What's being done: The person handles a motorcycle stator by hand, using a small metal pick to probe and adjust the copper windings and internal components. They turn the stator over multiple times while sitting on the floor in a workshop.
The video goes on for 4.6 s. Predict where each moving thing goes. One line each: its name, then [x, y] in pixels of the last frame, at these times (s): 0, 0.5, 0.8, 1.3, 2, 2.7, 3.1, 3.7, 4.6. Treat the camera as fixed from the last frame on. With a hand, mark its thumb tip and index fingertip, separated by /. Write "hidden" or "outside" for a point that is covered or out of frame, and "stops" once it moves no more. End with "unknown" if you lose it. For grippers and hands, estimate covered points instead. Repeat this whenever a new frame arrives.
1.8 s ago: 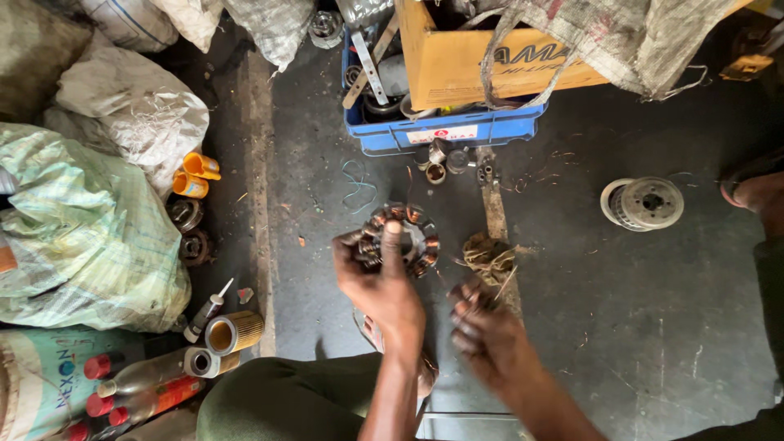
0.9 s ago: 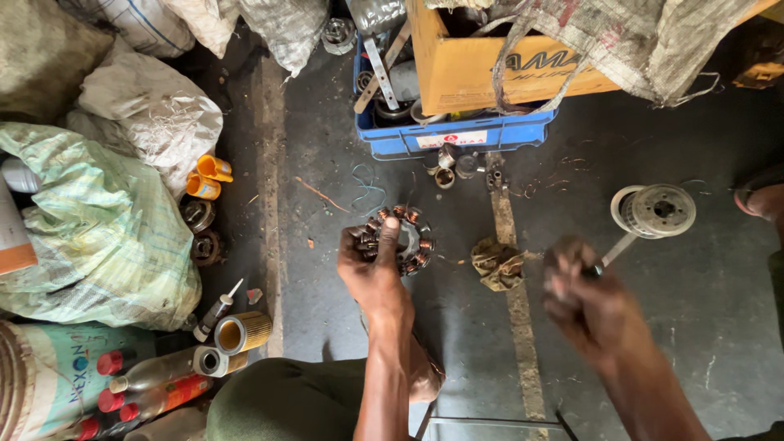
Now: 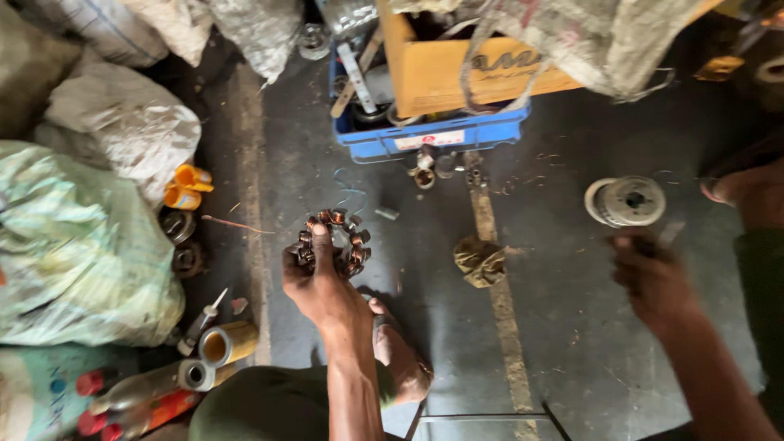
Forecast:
copper-wound motorcycle stator: [332, 245] [357, 250] [352, 248] [336, 254] [307, 252] hidden hidden hidden [406, 212]
small metal pick with dark handle: [664, 239] [599, 222] [533, 341] [550, 343] [617, 333] [717, 71] [623, 184] [680, 227] [623, 192]
left hand: [316, 231]/[318, 241] [352, 230]/[348, 240] [345, 225]/[337, 236] [328, 237]/[315, 248] [318, 226]/[300, 229] [323, 220]/[307, 217] [332, 226]/[316, 222] [341, 230]/[326, 224] [411, 209]/[399, 194]
right hand: [621, 247]/[622, 240] [572, 227]/[583, 208] [542, 367]/[531, 338] [560, 340]/[561, 333] [669, 341]/[619, 312] [681, 89]/[639, 100] [649, 153]/[642, 139] [729, 228]/[681, 217] [626, 201]/[626, 203]

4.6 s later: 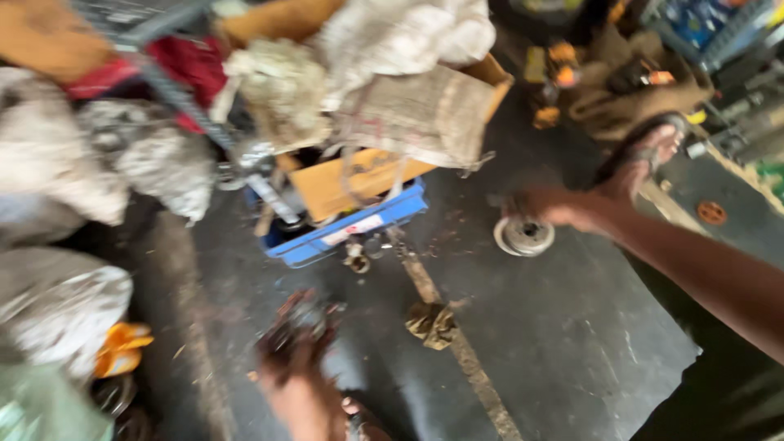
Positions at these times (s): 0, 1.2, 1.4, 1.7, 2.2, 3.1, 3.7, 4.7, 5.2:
copper-wound motorcycle stator: [301, 331] [353, 357] [337, 367] [313, 380] [288, 411] [276, 414] [267, 414] [258, 426] [259, 411]
small metal pick with dark handle: [505, 203] [443, 357] [433, 354] [400, 327] [365, 385] [333, 396] [356, 404] [374, 357] [387, 349]
left hand: [304, 327]/[287, 313] [373, 379]/[326, 354] [360, 390]/[308, 363] [350, 424]/[276, 388] outside [307, 434]/[234, 433] [291, 426]/[235, 426] outside/[232, 420] [282, 424]/[229, 423]
right hand: [510, 212]/[511, 211] [415, 379]/[414, 365] [417, 375]/[407, 363] [405, 371]/[392, 337] [416, 410]/[372, 373] [346, 421]/[353, 406] [323, 436]/[323, 408] [353, 379]/[356, 388] [355, 380]/[365, 385]

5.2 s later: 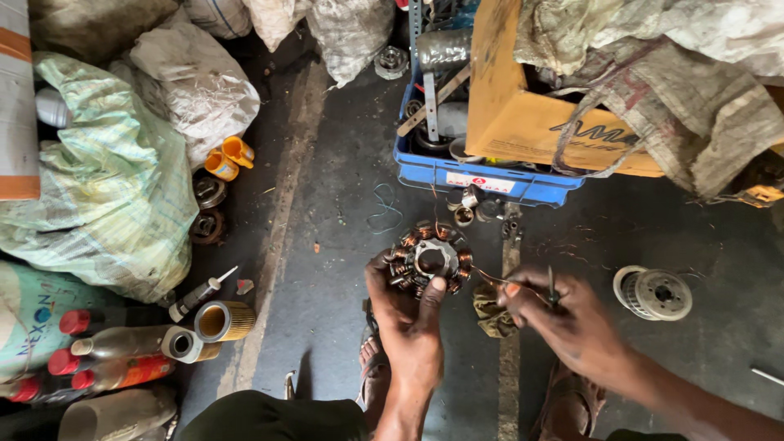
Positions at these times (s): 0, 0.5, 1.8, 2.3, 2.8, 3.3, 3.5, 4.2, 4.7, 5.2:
copper-wound motorcycle stator: [431, 260] [434, 265] [424, 253] [447, 266] [454, 263] [446, 265] [431, 256] [426, 258] [417, 252] [416, 257]
small metal pick with dark handle: [551, 290] [545, 283] [531, 338] [562, 283] [563, 287] [568, 250] [560, 294] [586, 246] [549, 349] [563, 282]
left hand: [441, 281]/[404, 251] [439, 288]/[410, 253] [429, 269]/[404, 245] [446, 284]/[423, 245] [459, 283]/[433, 249] [451, 285]/[430, 251] [437, 273]/[412, 249] [432, 274]/[407, 243] [422, 266]/[392, 243] [409, 269]/[404, 245]
right hand: [506, 295]/[504, 307] [519, 292]/[516, 288] [504, 352]/[499, 348] [527, 295]/[511, 285] [531, 304]/[524, 316] [541, 276]/[540, 280] [544, 326]/[539, 335] [565, 269]/[557, 269] [529, 373]/[526, 364] [545, 300]/[544, 299]

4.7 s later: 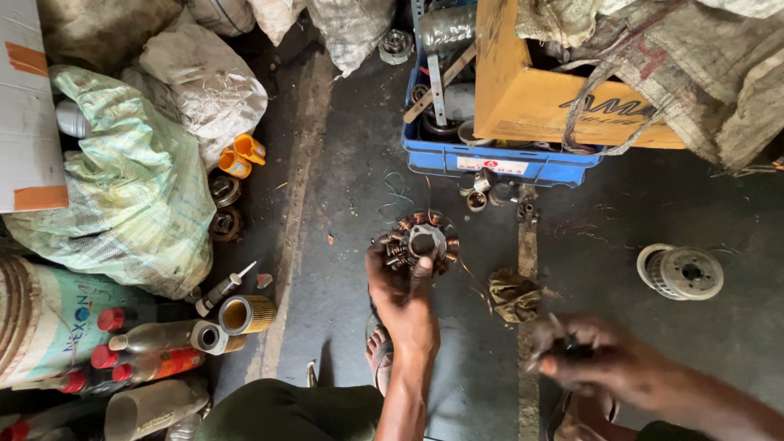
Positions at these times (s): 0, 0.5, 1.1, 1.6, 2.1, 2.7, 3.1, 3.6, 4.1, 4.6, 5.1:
copper-wound motorcycle stator: [423, 245] [421, 250] [445, 253] [500, 270] [493, 270] [478, 265] [456, 261] [448, 258] [455, 259] [424, 255] [415, 250]
small metal pick with dark handle: [564, 339] [579, 270] [571, 294] [605, 268] [645, 212] [553, 323] [576, 283] [587, 269] [630, 245] [576, 332] [554, 415]
left hand: [428, 259]/[398, 237] [414, 262]/[409, 238] [450, 269]/[424, 243] [496, 288]/[479, 253] [490, 289]/[469, 259] [481, 282]/[453, 250] [461, 275]/[438, 247] [450, 272]/[432, 246] [456, 276]/[436, 242] [424, 267]/[414, 241] [419, 262]/[400, 241]
right hand: [543, 364]/[540, 355] [559, 289]/[559, 288] [536, 295]/[531, 273] [571, 293]/[564, 272] [594, 236]/[572, 241] [525, 330]/[514, 320] [556, 288]/[545, 290] [576, 292]/[565, 295] [596, 263]/[586, 271] [569, 342]/[547, 319] [571, 399]/[549, 356]

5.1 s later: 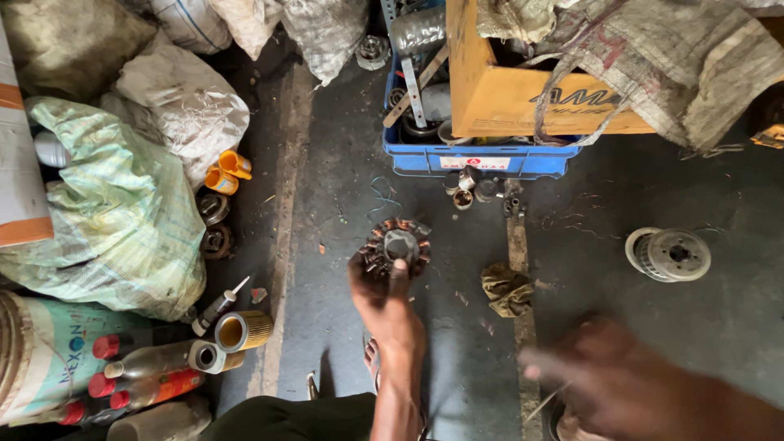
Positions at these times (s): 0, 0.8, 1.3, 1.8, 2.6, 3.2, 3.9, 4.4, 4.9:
copper-wound motorcycle stator: [397, 250] [449, 261] [442, 258] [426, 254] [376, 250] [389, 250] [460, 262] [451, 255] [425, 253]
small metal pick with dark handle: [548, 399] [524, 293] [522, 352] [566, 335] [567, 230] [716, 158] [538, 288] [546, 319] [585, 288]
left hand: [401, 262]/[381, 243] [456, 283]/[424, 253] [448, 276]/[415, 249] [432, 270]/[403, 245] [383, 272]/[358, 245] [395, 267]/[367, 241] [466, 282]/[431, 248] [456, 271]/[424, 245] [432, 268]/[403, 242]
right hand: [563, 382]/[539, 343] [494, 299]/[489, 302] [504, 338]/[502, 331] [537, 331]/[522, 325] [552, 246]/[550, 238] [675, 167]/[671, 170] [509, 310]/[499, 310] [511, 332]/[505, 327] [550, 304]/[543, 295]

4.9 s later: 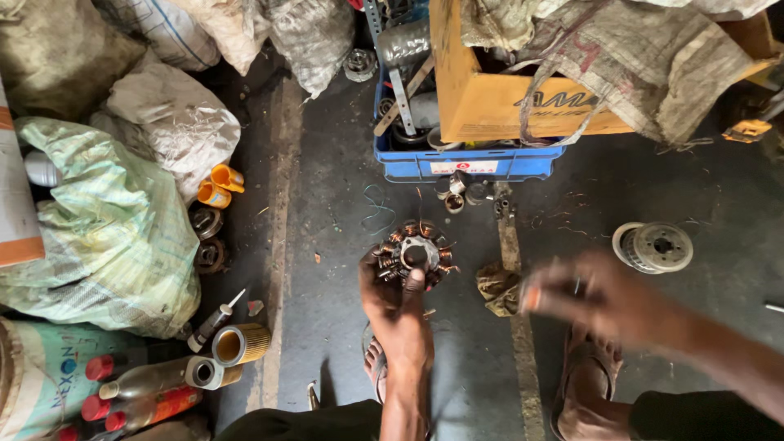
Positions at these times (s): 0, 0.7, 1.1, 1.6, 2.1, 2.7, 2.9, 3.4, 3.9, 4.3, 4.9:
copper-wound motorcycle stator: [414, 256] [381, 251] [399, 250] [449, 256] [457, 266] [442, 260] [430, 256] [432, 260] [459, 267] [458, 265] [450, 263]
small metal pick with dark handle: [571, 287] [565, 229] [595, 210] [547, 255] [545, 247] [542, 249] [576, 254] [547, 233] [544, 277] [554, 279] [569, 261]
left hand: [421, 271]/[393, 246] [385, 264]/[360, 242] [402, 264]/[377, 242] [456, 273]/[428, 244] [459, 283]/[436, 250] [448, 278]/[415, 250] [438, 271]/[406, 246] [439, 279]/[406, 249] [463, 286]/[429, 251] [463, 281]/[432, 250] [456, 278]/[424, 250]
right hand: [538, 303]/[531, 295] [561, 245]/[550, 249] [571, 230]/[592, 228] [526, 272]/[504, 282] [521, 281]/[521, 285] [530, 279]/[526, 280] [545, 284]/[542, 293] [524, 265]/[518, 261] [516, 298]/[503, 284] [532, 296]/[523, 270] [549, 255]/[538, 250]

